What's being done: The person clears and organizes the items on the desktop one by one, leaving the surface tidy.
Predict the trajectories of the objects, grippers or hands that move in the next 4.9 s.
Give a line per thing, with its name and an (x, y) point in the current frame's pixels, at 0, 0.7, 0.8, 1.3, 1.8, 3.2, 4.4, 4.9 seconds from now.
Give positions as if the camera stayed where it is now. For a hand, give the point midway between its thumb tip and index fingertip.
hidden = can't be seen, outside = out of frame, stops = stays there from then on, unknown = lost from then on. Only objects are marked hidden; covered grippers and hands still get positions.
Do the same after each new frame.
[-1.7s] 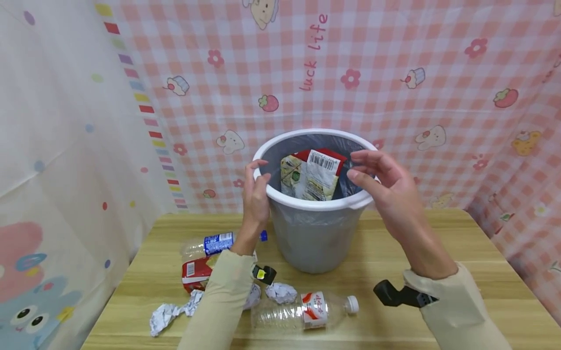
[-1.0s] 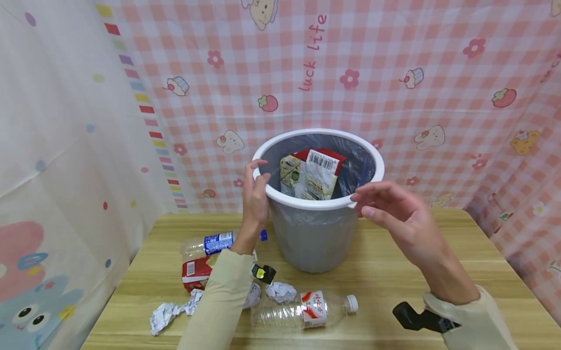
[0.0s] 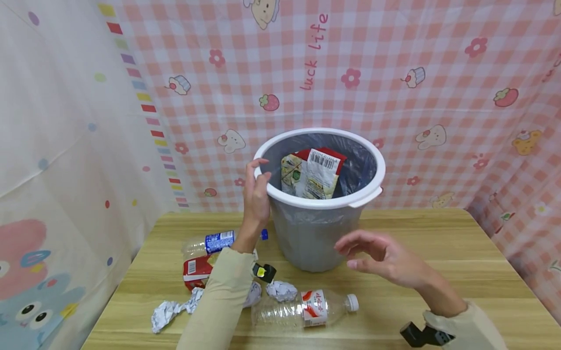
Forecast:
clear plastic bottle with red and white label: (303, 309) (303, 309) (303, 309) (303, 309) (303, 309) (301, 310) (314, 295) (326, 285)
right hand: (339, 252) (333, 268) (332, 269) (330, 276) (325, 284) (322, 294) (335, 283) (348, 274)

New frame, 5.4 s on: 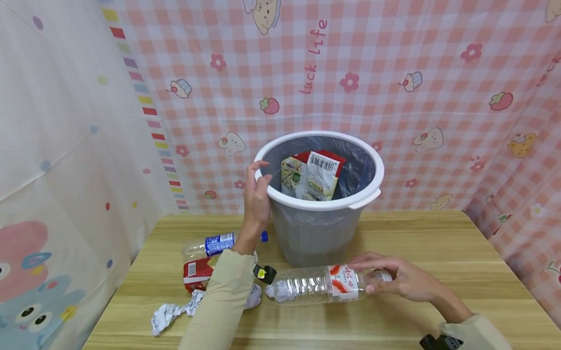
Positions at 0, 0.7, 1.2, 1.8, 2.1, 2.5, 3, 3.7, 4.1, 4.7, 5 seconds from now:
clear plastic bottle with red and white label: (331, 284) (348, 274) (353, 265) (362, 240) (365, 216) (367, 187) (370, 156) (371, 141) (364, 144) (357, 146) (353, 150)
right hand: (354, 272) (372, 264) (383, 254) (401, 233) (404, 215) (403, 193) (401, 162) (392, 144) (382, 145) (371, 145) (364, 146)

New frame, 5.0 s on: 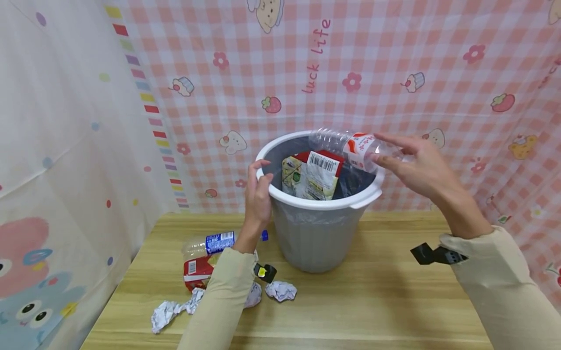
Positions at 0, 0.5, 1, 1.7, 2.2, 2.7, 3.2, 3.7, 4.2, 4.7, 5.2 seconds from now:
clear plastic bottle with red and white label: (355, 150) (353, 151) (349, 161) hidden hidden hidden hidden hidden hidden hidden hidden
left hand: (268, 168) (269, 169) (269, 169) (269, 169) (269, 168) (269, 169) (270, 168) (260, 163) (258, 199) (277, 243) (284, 268)
right hand: (366, 146) (364, 143) (361, 145) (362, 151) (355, 147) (359, 150) stops

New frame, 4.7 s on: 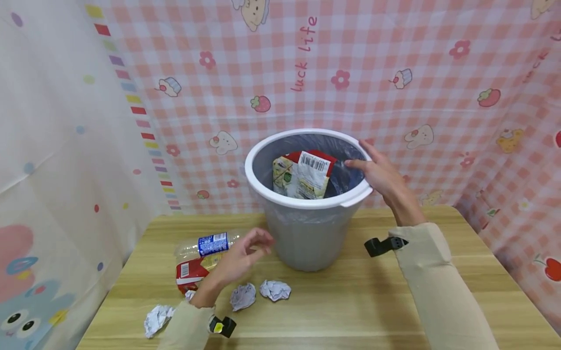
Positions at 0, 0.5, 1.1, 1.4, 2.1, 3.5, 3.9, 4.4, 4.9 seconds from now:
crumpled white paper ball: (275, 290) (275, 290) (275, 290) (276, 290) (277, 290) (277, 273) (275, 266) (274, 260) (271, 250)
left hand: (270, 243) (277, 267) (278, 276) (276, 280) (277, 280) (275, 265) (272, 258) (271, 253) (267, 242)

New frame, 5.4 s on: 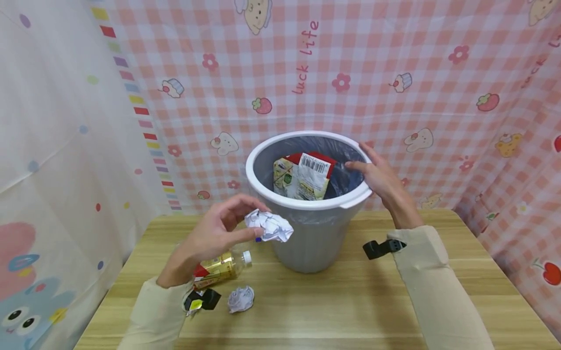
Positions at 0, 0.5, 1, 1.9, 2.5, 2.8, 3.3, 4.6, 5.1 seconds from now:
crumpled white paper ball: (269, 226) (273, 189) (282, 169) (288, 168) (287, 173) hidden hidden hidden hidden
left hand: (264, 220) (267, 185) (276, 165) (282, 162) (283, 164) (284, 165) (279, 163) (234, 204) (230, 231)

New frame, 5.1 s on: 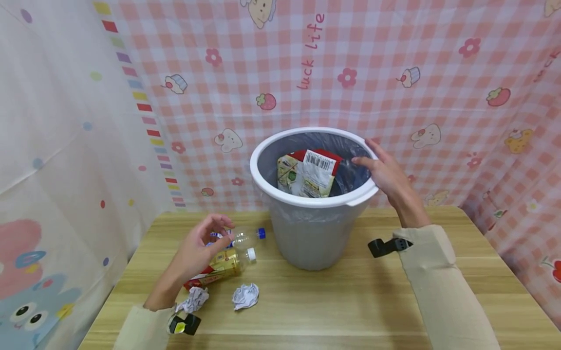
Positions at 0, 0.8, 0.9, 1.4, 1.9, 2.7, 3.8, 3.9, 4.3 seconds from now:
crumpled white paper ball: (245, 297) (245, 297) (245, 297) (245, 297) (248, 295) (248, 295) (251, 290) (251, 288) (251, 283)
left hand: (235, 228) (251, 269) (252, 273) (253, 281) (255, 285) (256, 283) (256, 276) (256, 275) (256, 268)

